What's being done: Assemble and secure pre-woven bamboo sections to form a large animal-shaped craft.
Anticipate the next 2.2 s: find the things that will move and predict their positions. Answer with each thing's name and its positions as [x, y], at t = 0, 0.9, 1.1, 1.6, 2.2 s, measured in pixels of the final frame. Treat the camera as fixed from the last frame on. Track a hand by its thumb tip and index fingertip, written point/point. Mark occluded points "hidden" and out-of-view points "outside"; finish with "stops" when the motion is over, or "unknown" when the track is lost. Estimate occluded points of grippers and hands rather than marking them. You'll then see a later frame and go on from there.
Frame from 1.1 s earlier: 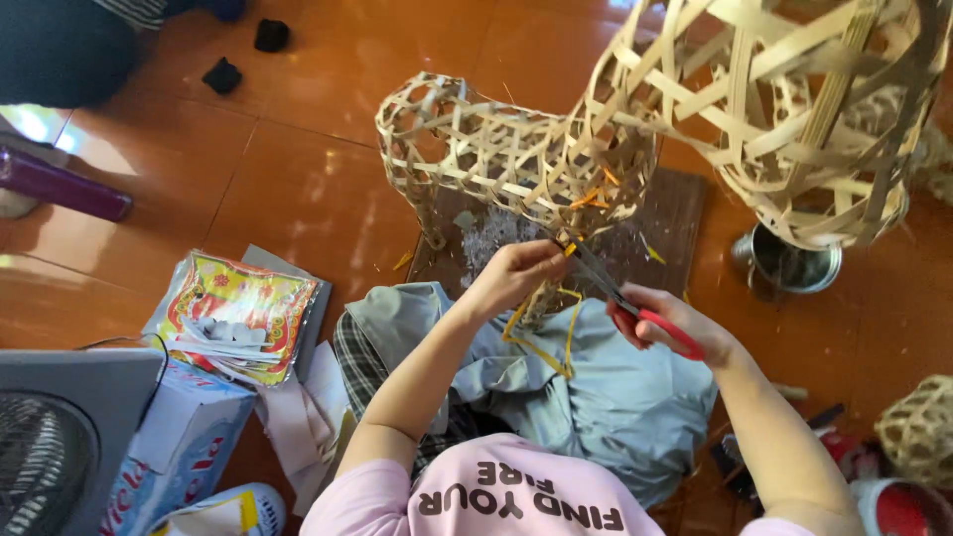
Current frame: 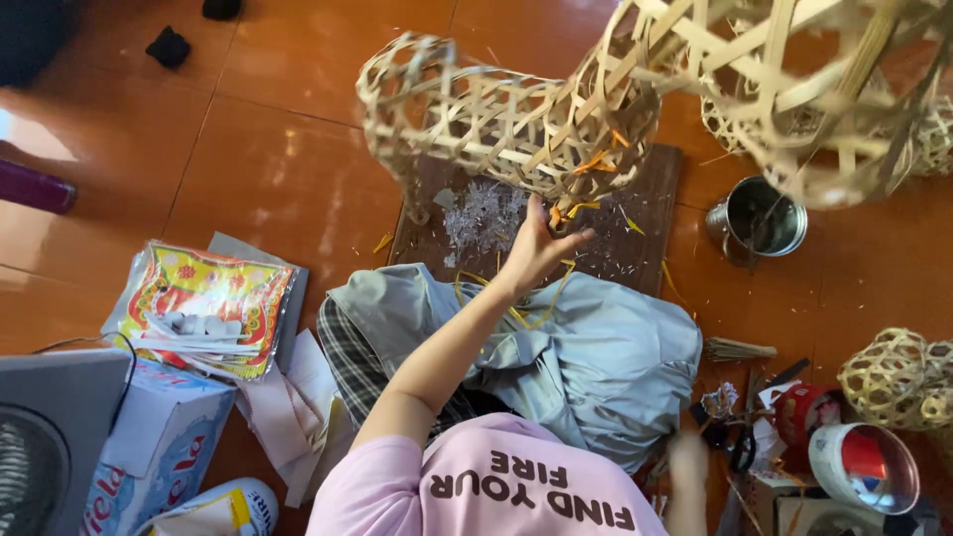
large woven bamboo animal frame: [618, 104] [597, 146] [609, 137] [603, 127] [597, 156]
left hand: [586, 232]/[555, 184] [498, 221]/[494, 179] [513, 218]/[496, 144] [522, 206]/[494, 131] [539, 213]/[527, 150]
right hand: [673, 420]/[678, 419] [616, 212]/[626, 191] [745, 163]/[768, 114] [750, 140]/[790, 26] [772, 108]/[735, 71]

